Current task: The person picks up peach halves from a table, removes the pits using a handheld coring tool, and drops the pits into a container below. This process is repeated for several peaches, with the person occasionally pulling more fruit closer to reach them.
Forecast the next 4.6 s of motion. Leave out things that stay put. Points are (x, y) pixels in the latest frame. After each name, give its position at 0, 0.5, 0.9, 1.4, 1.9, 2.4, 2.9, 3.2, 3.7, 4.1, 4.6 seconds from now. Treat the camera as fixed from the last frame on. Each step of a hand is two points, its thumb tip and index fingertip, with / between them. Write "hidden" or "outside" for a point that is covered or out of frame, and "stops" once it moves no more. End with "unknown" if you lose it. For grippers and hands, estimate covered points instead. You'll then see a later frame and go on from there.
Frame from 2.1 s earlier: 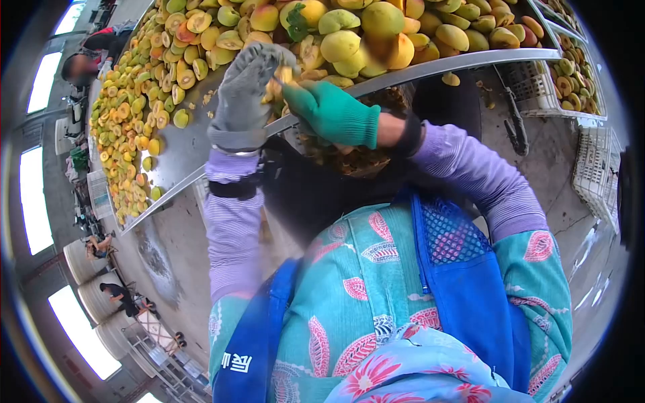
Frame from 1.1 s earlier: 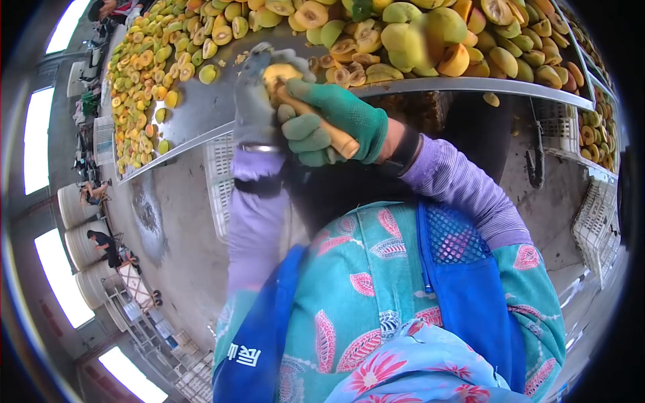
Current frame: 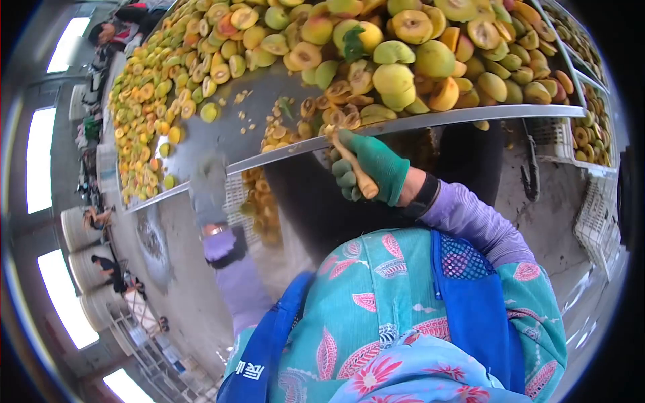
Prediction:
wooden-handled coring tool: (351, 163) (366, 163) (320, 131) (325, 134) (350, 180) (366, 177) (328, 108) (329, 111) (342, 118) (358, 183) (343, 184)
yellow peach half: hidden (290, 94) (313, 119) (320, 115) (330, 117) hidden hidden hidden hidden hidden hidden
yellow peach half: hidden hidden hidden hidden hidden hidden (316, 100) (316, 104) (335, 110) (333, 116) (306, 128)
left hand: (226, 160)/(219, 150) (305, 95)/(302, 76) (282, 104)/(312, 97) (300, 91)/(315, 91) (306, 90)/(338, 94) (302, 88)/(293, 79) (294, 84)/(316, 73) (304, 92)/(315, 80) (324, 98)/(331, 90) (316, 90)/(336, 96) (286, 111)/(310, 104)
right hand: (335, 127)/(334, 154) (346, 124)/(348, 145) (321, 146)/(334, 136) (320, 141)/(323, 147) (328, 141)/(323, 168) (353, 140)/(346, 168) (325, 116)/(339, 121) (326, 121)/(336, 127) (339, 125)/(345, 131) (332, 136)/(332, 162) (314, 148)/(317, 178)

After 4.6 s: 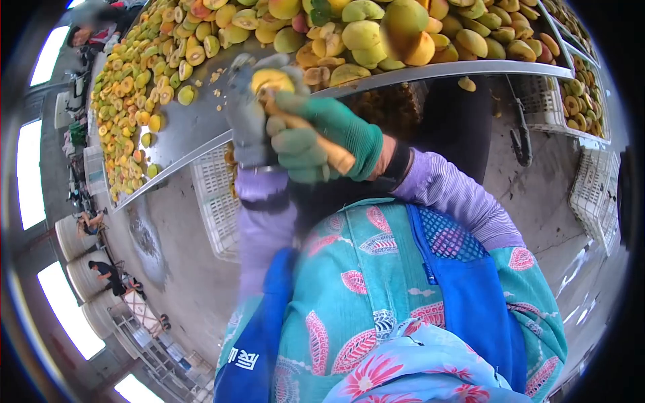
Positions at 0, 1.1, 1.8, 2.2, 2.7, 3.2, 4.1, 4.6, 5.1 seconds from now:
wooden-handled coring tool: (310, 135) (302, 77) (300, 89) (303, 88) (313, 77) (309, 86) (328, 135) (330, 115) (325, 128)
yellow-green peach half: (288, 40) (276, 73) (281, 82) (285, 82) (296, 70) (297, 78) (308, 53) (321, 54) (314, 71)
left hand: (248, 68)/(274, 61) (257, 59)/(279, 46) (255, 70)/(263, 62) (268, 65)/(264, 46) (279, 55)/(265, 33) (285, 55)/(300, 46) (311, 40)/(316, 25) (319, 36)/(330, 38) (322, 58)/(333, 60)
right hand: (277, 99)/(281, 130) (302, 75)/(311, 90) (297, 96)/(307, 105) (299, 91)/(302, 101) (309, 86)/(309, 90) (304, 89)/(304, 98) (296, 67)/(295, 99) (308, 59)/(298, 91) (299, 75)/(294, 108)

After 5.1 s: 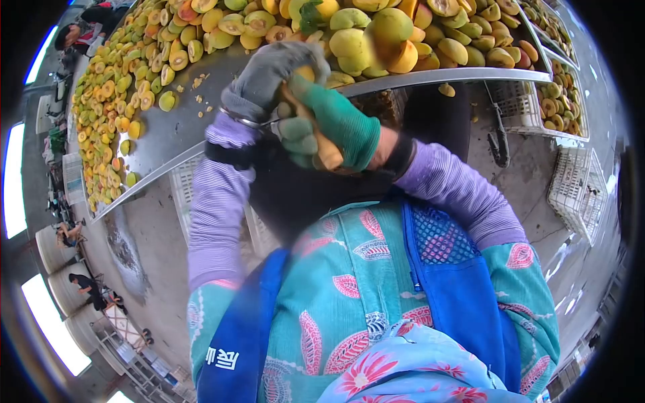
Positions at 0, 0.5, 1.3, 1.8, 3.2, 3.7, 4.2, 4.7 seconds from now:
wooden-handled coring tool: (314, 133) (332, 147) (275, 85) (284, 97) (329, 123) (300, 94) (282, 95) (293, 94)
yellow peach half: hidden (250, 84) (262, 76) (285, 82) hidden hidden hidden hidden
orange peach half: hidden hidden hidden hidden hidden (257, 76) (273, 82) (292, 78)
left hand: (312, 64)/(321, 66) (200, 134)/(198, 130) (237, 62)/(262, 52) (284, 55)/(296, 68) (276, 69)/(275, 58) (261, 80)/(258, 64) (251, 66)/(261, 61) (286, 65)/(290, 51)
right hand: (290, 80)/(284, 113) (307, 118)/(309, 146) (268, 95)/(283, 101) (274, 100)/(282, 122) (311, 66)/(312, 86) (295, 96)/(301, 111) (277, 104)/(292, 108) (282, 107)/(285, 103)

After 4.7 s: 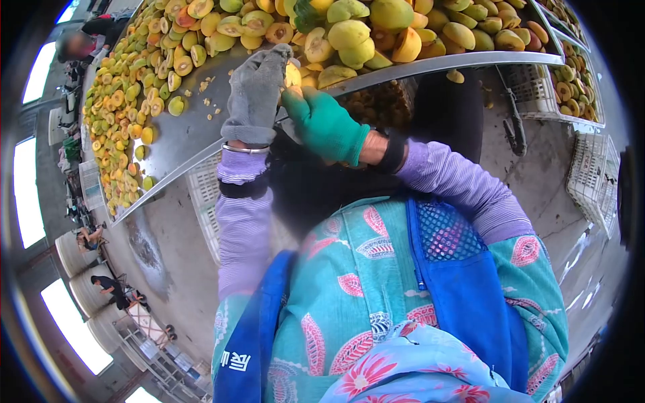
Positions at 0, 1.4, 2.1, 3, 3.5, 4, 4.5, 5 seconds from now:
wooden-handled coring tool: (294, 93) (265, 141) (254, 180) (302, 90) (296, 93) (300, 95) (321, 143) (313, 132)
orange peach half: (291, 77) (228, 106) (210, 152) hidden hidden hidden hidden hidden
yellow peach half: (317, 45) (317, 45) (317, 45) (273, 80) (283, 79) (293, 77) (297, 72) (298, 76)
left hand: (283, 64)/(286, 49) (196, 97)/(223, 88) (189, 151)/(206, 137) (278, 78)/(272, 59) (256, 69)/(273, 59) (281, 70)/(292, 60) (280, 55)/(295, 52) (285, 51)/(300, 58)
right hand: (283, 107)/(287, 102) (236, 115)/(246, 139) (225, 159)/(247, 188) (299, 100)/(316, 103) (290, 103)/(305, 104) (291, 104)/(301, 109) (287, 92)/(286, 118) (284, 89)/(287, 117)

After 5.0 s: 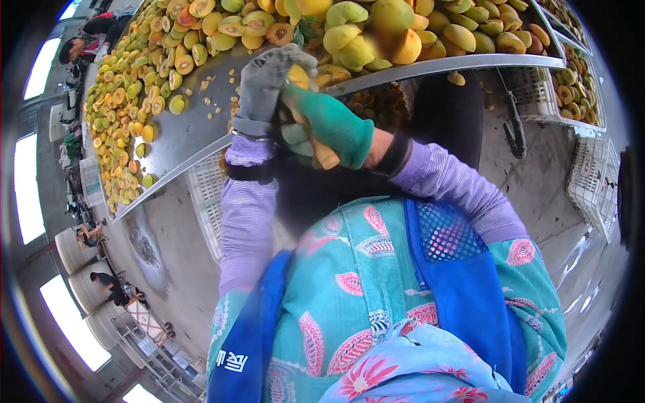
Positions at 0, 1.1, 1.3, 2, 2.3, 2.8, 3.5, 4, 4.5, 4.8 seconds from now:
wooden-handled coring tool: (311, 133) (324, 88) (302, 91) (297, 92) (302, 94) (305, 66) (338, 141) (315, 131) (328, 150) (345, 119)
large orange peach half: hidden (286, 77) (281, 92) (290, 76) (298, 78) (289, 71) (299, 59) (292, 76) hidden hidden
small orange peach half: (279, 33) (279, 33) (279, 33) (279, 33) (279, 33) (279, 33) (279, 33) (279, 33) (279, 33) (276, 47)
left hand: (285, 52)/(300, 59) (280, 69)/(290, 53) (274, 83)/(271, 67) (270, 65)/(285, 55) (287, 63)/(296, 55) (276, 50)/(288, 45) (292, 57)/(293, 45) (267, 55)/(296, 50) (239, 59)/(234, 52) (279, 48)/(272, 33)
right hand: (283, 91)/(285, 118) (319, 92)/(329, 100) (298, 101)/(318, 104) (290, 95)/(299, 112) (293, 91)/(302, 109) (298, 81)/(319, 80) (303, 78)/(306, 104) (288, 87)/(286, 122) (305, 117)/(312, 141) (322, 72)/(323, 95)

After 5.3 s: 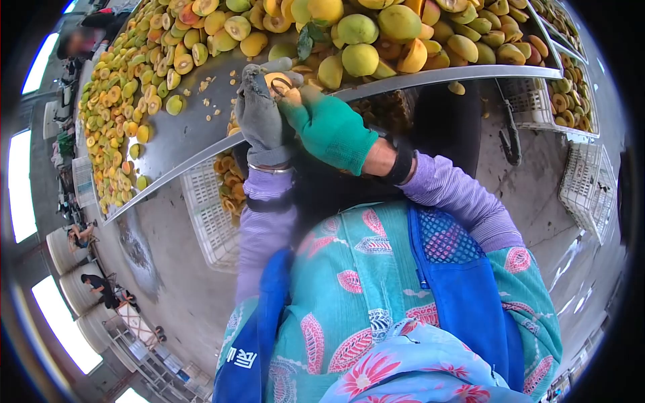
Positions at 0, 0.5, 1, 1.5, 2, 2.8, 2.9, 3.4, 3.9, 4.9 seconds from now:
wooden-handled coring tool: (290, 95) (300, 97) (325, 164) (329, 162) (339, 149) (294, 79) (291, 78) (319, 89) (321, 140) (315, 140)
small orange peach half: (278, 85) (291, 80) (297, 87) (298, 91) hidden hidden hidden hidden hidden hidden
yellow-green peach half: (283, 52) (283, 52) (283, 52) (283, 52) (283, 52) (279, 74) (283, 70) (309, 66) (297, 62) (291, 80)
left hand: (247, 72)/(280, 65) (264, 63)/(290, 61) (278, 63)/(305, 70) (275, 64)/(308, 76) (229, 129)/(228, 124) (265, 55)/(278, 44) (265, 60)/(274, 47) (285, 42)/(306, 41) (280, 31)/(292, 35) (278, 51)/(299, 66)
right hand: (284, 103)/(299, 109) (292, 99)/(289, 114) (293, 109)/(293, 130) (294, 106)/(290, 139) (313, 118)/(317, 145) (291, 89)/(302, 92) (288, 90)/(299, 92) (301, 80)/(302, 92) (286, 77)/(280, 98) (283, 90)/(283, 131)

